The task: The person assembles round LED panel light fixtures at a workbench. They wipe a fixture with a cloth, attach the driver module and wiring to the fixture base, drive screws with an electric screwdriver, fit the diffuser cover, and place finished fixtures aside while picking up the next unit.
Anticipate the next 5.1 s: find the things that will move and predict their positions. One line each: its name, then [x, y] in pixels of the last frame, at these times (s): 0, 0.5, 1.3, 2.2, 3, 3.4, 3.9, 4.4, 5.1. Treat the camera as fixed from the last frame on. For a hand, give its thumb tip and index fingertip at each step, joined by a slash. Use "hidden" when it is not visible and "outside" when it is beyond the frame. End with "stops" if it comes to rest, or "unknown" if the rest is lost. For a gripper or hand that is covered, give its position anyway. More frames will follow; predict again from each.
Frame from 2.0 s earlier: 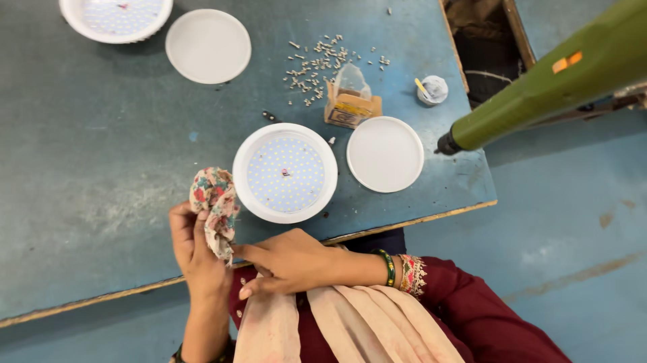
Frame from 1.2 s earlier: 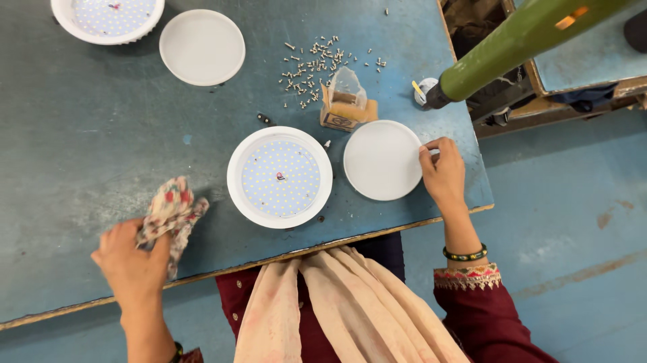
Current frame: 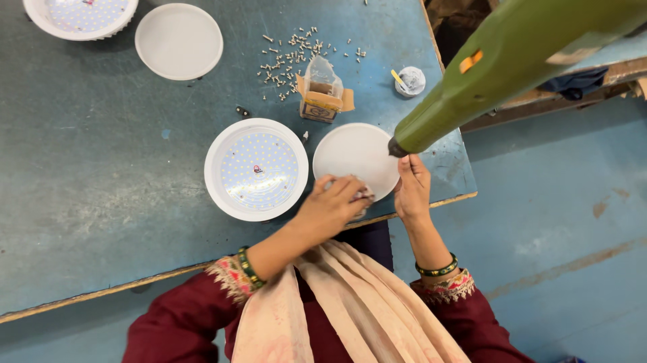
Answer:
floral cloth: [362, 198] [354, 172] [386, 225] [171, 167] [146, 186] stops
round white diffuser cover: [356, 162] [378, 165] [382, 179] [389, 188] [267, 189] [240, 198] [203, 191] [238, 182] [228, 176]
left hand: [356, 205]/[370, 196] [339, 178]/[351, 154] [381, 218]/[387, 215] [203, 204]/[194, 175] [225, 208]/[236, 186] [208, 216]/[213, 167] [204, 226]/[176, 170] [211, 199]/[212, 173] [211, 198]/[206, 170]
right hand: [405, 158]/[394, 148] [421, 158]/[413, 147] [420, 158]/[409, 153] [424, 194]/[416, 188] [351, 170]/[314, 152] [318, 191]/[300, 145] [292, 172]/[286, 149] [311, 182]/[299, 139] [296, 171]/[291, 141]

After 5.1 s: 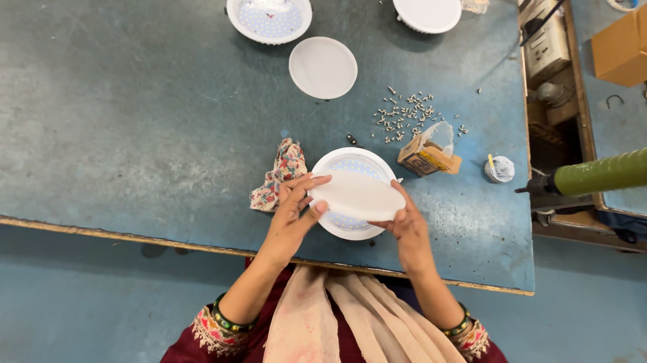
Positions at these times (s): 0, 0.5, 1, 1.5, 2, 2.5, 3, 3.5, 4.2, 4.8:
round white diffuser cover: [357, 197] [362, 194] [353, 192] [352, 193] [352, 194] [361, 190] [353, 196] [363, 219] hidden hidden
round white LED fixture housing: [353, 171] [353, 171] [353, 171] [353, 171] [353, 171] [353, 171] [353, 197] [366, 205] [383, 222] [380, 235]
left hand: [324, 208]/[325, 182] [321, 202]/[321, 183] [328, 224]/[323, 193] [331, 226]/[329, 197] [333, 224]/[325, 191] [356, 197]/[351, 160] [338, 175]/[320, 156] [338, 217]/[327, 199] [385, 236]/[393, 206] [371, 249]/[386, 212]
right hand: [403, 213]/[392, 184] [414, 214]/[398, 176] [386, 225]/[395, 174] [382, 222]/[388, 177] [383, 223]/[388, 180] [356, 217]/[382, 166] [374, 187]/[392, 168] [384, 219]/[396, 197] [387, 226]/[399, 210] [374, 255]/[396, 219]

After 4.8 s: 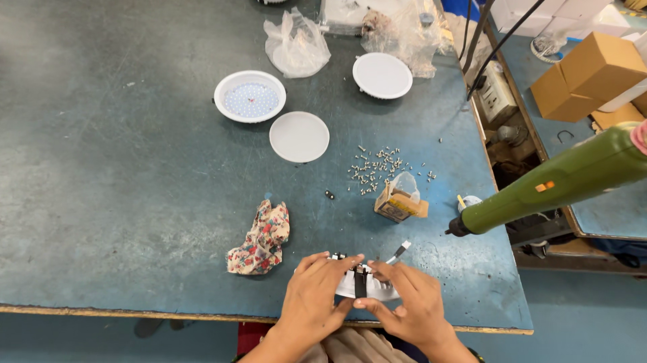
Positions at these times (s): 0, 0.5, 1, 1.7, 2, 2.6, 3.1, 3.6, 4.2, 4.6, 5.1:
round white LED fixture housing: [356, 281] [352, 285] [338, 295] [332, 298] [334, 300] [335, 298] [336, 299] [338, 294] stops
left hand: [352, 298]/[359, 258] [347, 302]/[357, 259] [336, 315]/[345, 263] [320, 324]/[331, 267] [329, 326]/[335, 268] [326, 320]/[337, 266] [338, 324]/[339, 266] [337, 322]/[339, 262] [339, 321]/[341, 262] [340, 318]/[342, 261] [343, 313]/[347, 260]
right hand: [355, 303]/[371, 264] [364, 271]/[373, 271] [380, 259]/[380, 257] [384, 228]/[388, 227] [408, 202]/[407, 198] [403, 199]/[405, 197] [417, 197]/[416, 190] [358, 219]/[357, 216] [375, 228]/[371, 220] [377, 229]/[375, 224] [371, 224]/[375, 223]

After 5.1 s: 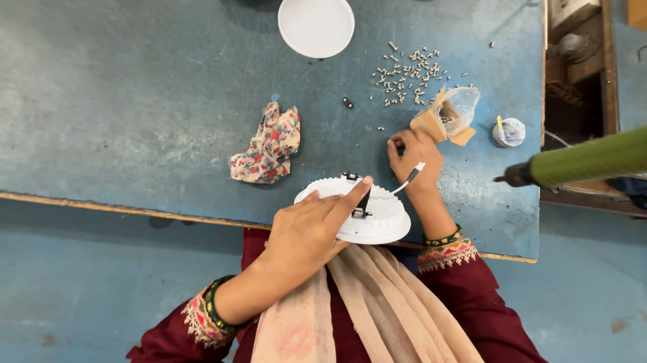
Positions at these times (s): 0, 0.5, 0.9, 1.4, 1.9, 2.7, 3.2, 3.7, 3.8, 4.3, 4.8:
round white LED fixture housing: [354, 211] [355, 211] [358, 210] [360, 210] [359, 213] [371, 206] [363, 207] [359, 207] [360, 207] stops
small silver screw: hidden hidden hidden [448, 170] [382, 219] [389, 209] [387, 214] stops
left hand: [354, 231]/[366, 179] [351, 228]/[372, 173] [357, 224]/[372, 170] [368, 235]/[368, 171] [368, 233]/[370, 172] [385, 216]/[384, 156] [372, 222]/[374, 162] [363, 222]/[374, 162] [365, 222]/[374, 162] [362, 221]/[378, 161] [367, 219]/[379, 162]
right hand: [390, 142]/[394, 141] [393, 141]/[398, 142] [394, 145]/[400, 145] [455, 173]/[452, 169] [385, 228]/[384, 222] [393, 210]/[390, 209] [393, 214]/[391, 216] stops

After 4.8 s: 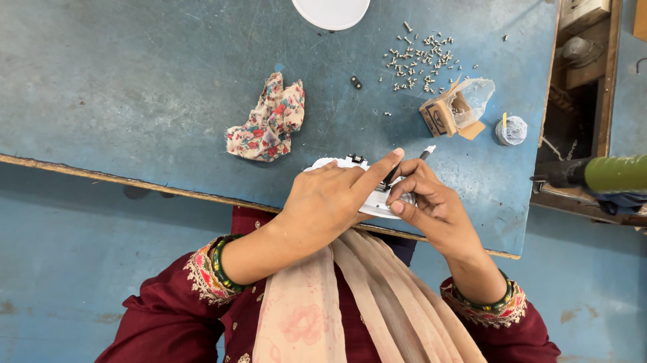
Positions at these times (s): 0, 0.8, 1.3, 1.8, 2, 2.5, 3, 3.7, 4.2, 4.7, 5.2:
round white diffuser cover: hidden hidden hidden hidden hidden hidden hidden hidden hidden [332, 169] [359, 158]
round white LED fixture housing: [372, 195] [371, 190] [377, 187] [382, 187] [382, 188] [382, 187] [383, 186] [382, 185] [392, 185] [317, 157] [363, 129]
green electric screwdriver: [602, 173] [602, 173] [602, 173] outside [645, 222] [599, 225] [586, 221] [563, 243] outside [600, 191] outside
left hand: [372, 206]/[395, 150] [376, 205]/[398, 148] [376, 204]/[391, 142] [374, 204]/[393, 139] [375, 203]/[394, 139] [378, 203]/[397, 140] [382, 204]/[398, 141] [387, 199]/[409, 138] [391, 200]/[418, 138] [319, 169]/[302, 144] [319, 174]/[322, 144]
right hand: [395, 206]/[392, 204] [386, 207]/[387, 200] [397, 188]/[394, 182] outside outside outside outside/[623, 192] outside/[588, 216] outside/[599, 190] [575, 204]/[570, 135] [402, 168]/[411, 134]

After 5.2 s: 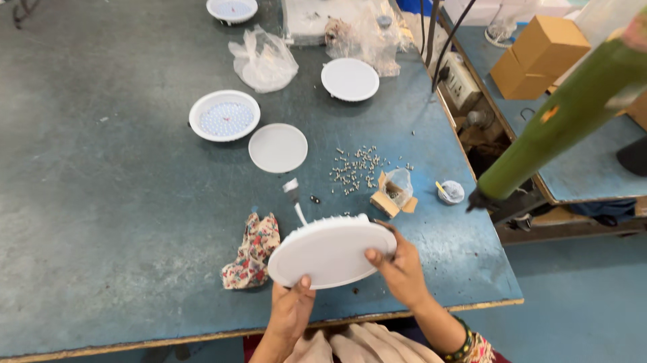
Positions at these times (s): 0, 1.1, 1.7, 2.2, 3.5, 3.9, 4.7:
round white LED fixture housing: [328, 231] [342, 261] [339, 274] [339, 284] [338, 293] [335, 295] [341, 292]
left hand: [306, 280]/[303, 254] [340, 277]/[341, 242] [331, 287]/[351, 255] [341, 302]/[341, 258] [331, 319]/[341, 262] [332, 326]/[335, 264] [341, 321]/[343, 262]
right hand: [365, 251]/[365, 222] [353, 282]/[352, 240] [341, 293]/[357, 267] [352, 288]/[361, 280] [347, 278]/[355, 275] [369, 227]/[366, 225] [347, 206]/[349, 204]

